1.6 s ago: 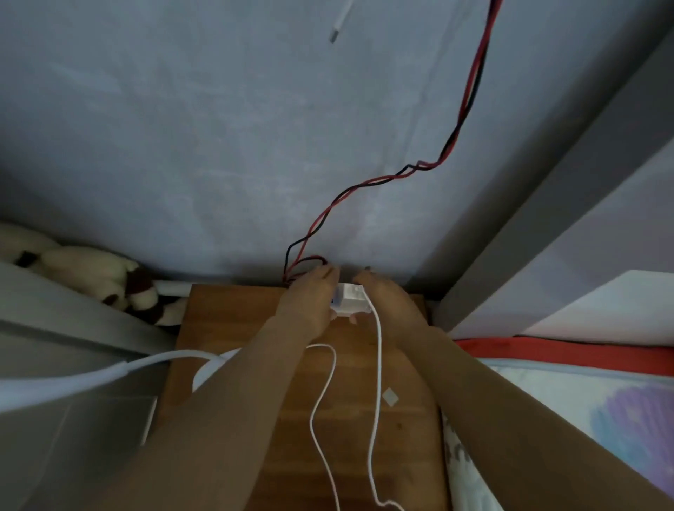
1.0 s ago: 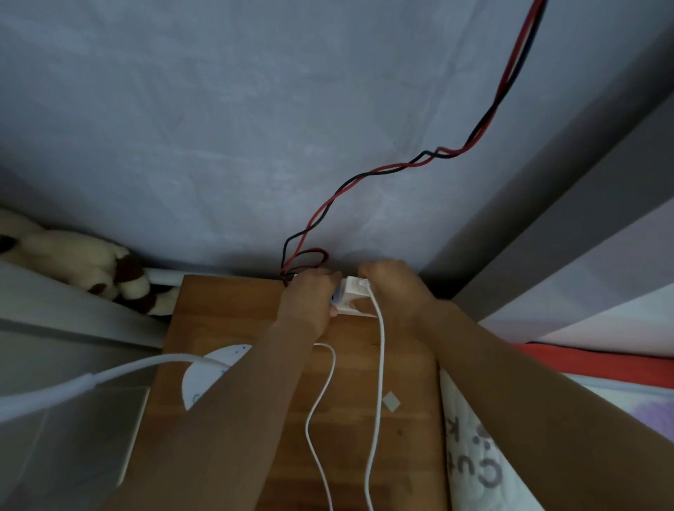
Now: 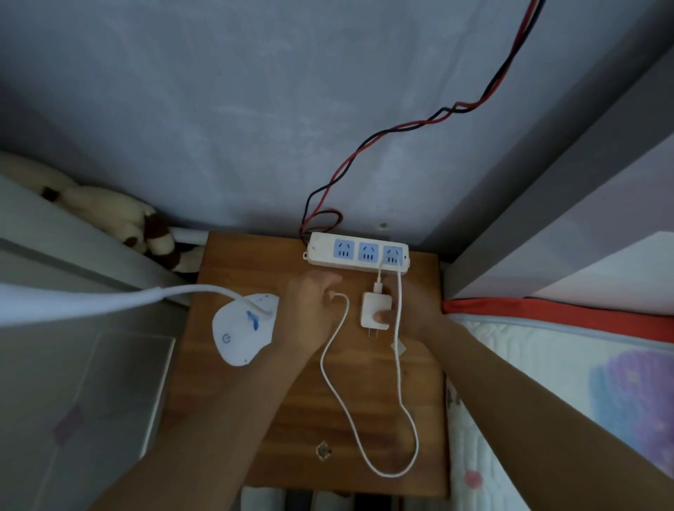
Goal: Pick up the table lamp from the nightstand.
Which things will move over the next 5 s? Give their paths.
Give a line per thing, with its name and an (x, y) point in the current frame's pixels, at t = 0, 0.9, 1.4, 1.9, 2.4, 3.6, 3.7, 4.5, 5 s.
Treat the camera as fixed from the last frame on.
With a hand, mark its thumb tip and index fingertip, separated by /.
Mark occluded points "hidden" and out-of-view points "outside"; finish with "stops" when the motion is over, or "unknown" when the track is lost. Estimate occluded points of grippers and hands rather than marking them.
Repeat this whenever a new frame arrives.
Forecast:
white gooseneck table lamp: (244, 328) (251, 323) (258, 321) (253, 328) (252, 329) (232, 333) stops
white charger plug with cable: (376, 310) (373, 309) (374, 305) (371, 305) (371, 311) (362, 320) (363, 322) (368, 312) (377, 311)
left hand: (329, 290)/(340, 271) (279, 310)/(270, 296) (266, 312)/(275, 310) (265, 320)/(274, 311) (267, 327)/(277, 322) (295, 332)/(297, 337) (319, 321)/(320, 315) (332, 273)/(347, 285) (376, 257)/(384, 248)
right hand: (377, 305)/(378, 280) (292, 304)/(285, 294) (291, 311)/(291, 306) (286, 319)/(285, 304) (288, 331)/(295, 319) (305, 275)/(307, 264) (305, 279)/(310, 267) (367, 317)/(358, 325) (352, 369)/(363, 344)

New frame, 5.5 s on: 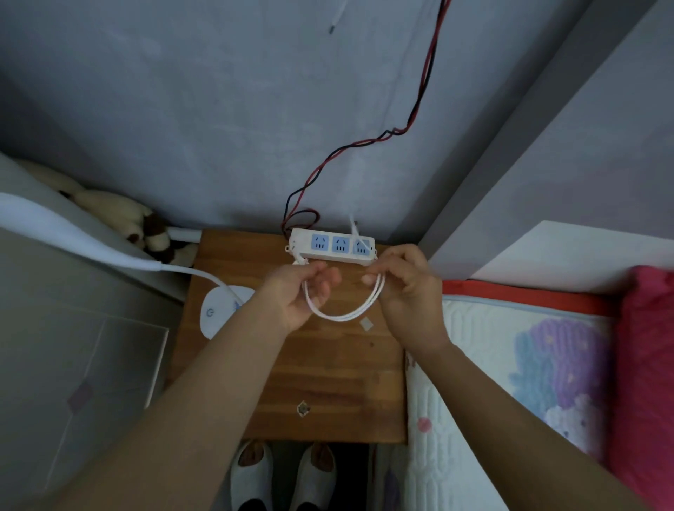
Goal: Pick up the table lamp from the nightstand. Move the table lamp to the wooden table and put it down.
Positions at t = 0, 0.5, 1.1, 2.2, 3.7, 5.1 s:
white gooseneck table lamp: (224, 310) (224, 310) (224, 310) outside hidden hidden
white charger plug with cable: (339, 317) (326, 315) (236, 411) hidden hidden hidden
left hand: (322, 268)/(331, 267) (307, 257)/(313, 254) (234, 347)/(259, 345) unknown
right hand: (365, 275)/(366, 271) (344, 306)/(341, 303) (223, 280)/(213, 259) unknown

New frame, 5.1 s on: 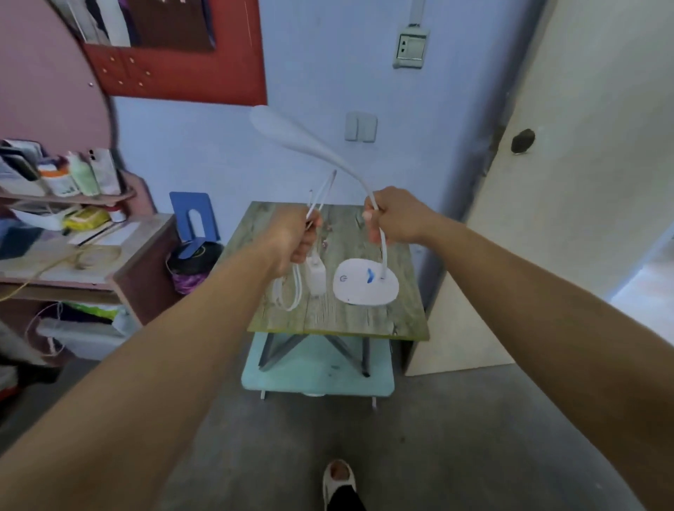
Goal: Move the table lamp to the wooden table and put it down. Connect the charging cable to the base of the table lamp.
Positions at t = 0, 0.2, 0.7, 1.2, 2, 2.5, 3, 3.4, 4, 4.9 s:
white gooseneck table lamp: (365, 281) (352, 239) (321, 228) (315, 238) stops
white charger plug with cable: (315, 276) (319, 225) (291, 210) (282, 190) (323, 184) (373, 183) (393, 179) (389, 193) (355, 191) (367, 193)
left hand: (308, 219)/(316, 224) (309, 193)/(315, 194) (290, 191)/(296, 190) (283, 177)/(287, 176) (318, 141)/(317, 147) (334, 153)/(341, 156) (330, 131)/(332, 133) (335, 137)/(331, 143) (335, 145)/(335, 149) (328, 138)/(329, 137)
right hand: (373, 214)/(372, 224) (352, 188)/(353, 193) (319, 189)/(320, 196) (316, 194)/(313, 195) (325, 164)/(320, 176) (367, 160)/(363, 162) (397, 162)/(390, 164) (386, 181)/(382, 180) (366, 222)/(362, 225) (357, 164)/(358, 162)

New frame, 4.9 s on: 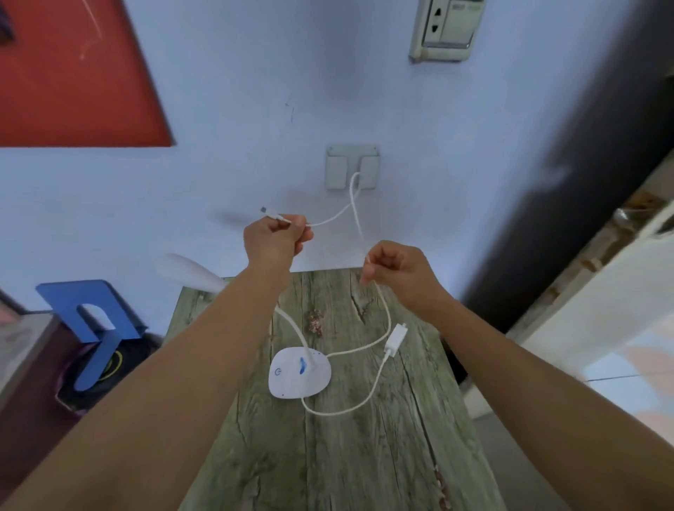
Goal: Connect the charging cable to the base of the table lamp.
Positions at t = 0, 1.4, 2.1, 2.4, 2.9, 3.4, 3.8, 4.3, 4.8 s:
white gooseneck table lamp: (299, 372) (299, 372) (299, 372) (299, 372) (299, 372) (299, 372) (300, 370) (289, 355) (284, 354)
white charger plug with cable: (395, 339) (387, 348) (384, 344) (386, 340) (390, 341) (416, 353) (393, 342) (388, 342) (384, 343)
left hand: (302, 221)/(304, 220) (307, 259)/(308, 248) (310, 270)/(319, 269) (314, 263)/(324, 282) (329, 279)/(342, 290) (313, 376)/(319, 390) (325, 368)/(318, 357) (283, 344)/(290, 343) (276, 343)/(284, 343)
right hand: (364, 270)/(368, 271) (370, 274)/(372, 284) (343, 272)/(341, 271) (343, 271)/(341, 276) (350, 287)/(349, 286) (352, 351)/(351, 349) (347, 359)/(347, 356) (323, 347)/(321, 344) (312, 346)/(313, 343)

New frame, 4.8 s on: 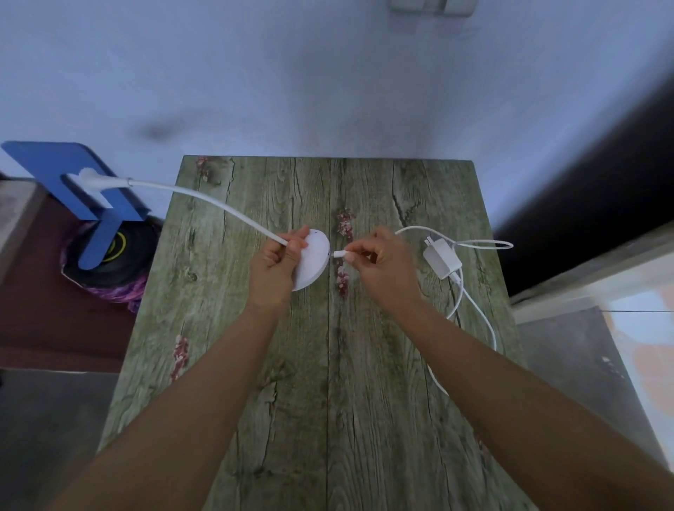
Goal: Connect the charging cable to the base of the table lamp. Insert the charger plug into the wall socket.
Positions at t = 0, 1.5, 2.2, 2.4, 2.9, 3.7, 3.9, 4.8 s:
white gooseneck table lamp: (309, 258) (312, 258) (314, 256) (307, 257) (261, 261) (285, 262) stops
white charger plug with cable: (442, 258) (442, 258) (440, 257) (440, 257) (435, 260) (435, 260) (441, 261) (477, 229)
left hand: (300, 244)/(310, 245) (302, 243)/(312, 247) (310, 244)/(318, 243) (311, 246)/(319, 240) (280, 259)/(286, 251) (345, 283)/(356, 285) (395, 268)/(404, 246) (397, 262)/(419, 216)
right hand: (345, 253)/(346, 249) (346, 255)/(352, 257) (350, 259)/(352, 259) (346, 266)/(346, 268) (323, 274)/(316, 263) (440, 258)/(440, 255) (453, 275)/(469, 259) (480, 246)/(491, 228)

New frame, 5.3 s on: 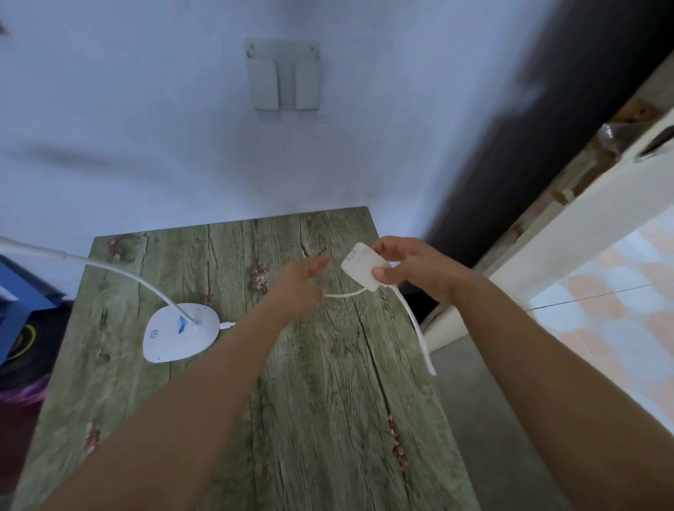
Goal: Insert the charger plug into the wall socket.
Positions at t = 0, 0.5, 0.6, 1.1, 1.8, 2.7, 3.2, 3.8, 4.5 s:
white charger plug with cable: (364, 266) (382, 224) (383, 204) (422, 81) (452, 0) outside outside outside outside
left hand: (323, 297)/(329, 256) (323, 279)/(331, 233) (327, 275)/(335, 228) (353, 241)/(371, 213) (231, 116)/(228, 142) (284, 29)/(292, 36) (291, 20)/(301, 22) (299, 14)/(309, 18) (316, 27)/(305, 46)
right hand: (374, 274)/(372, 268) (387, 220)/(391, 221) (390, 202)/(396, 200) (411, 105)/(430, 80) (421, 0)/(440, 9) outside outside outside (296, 111)/(298, 112)

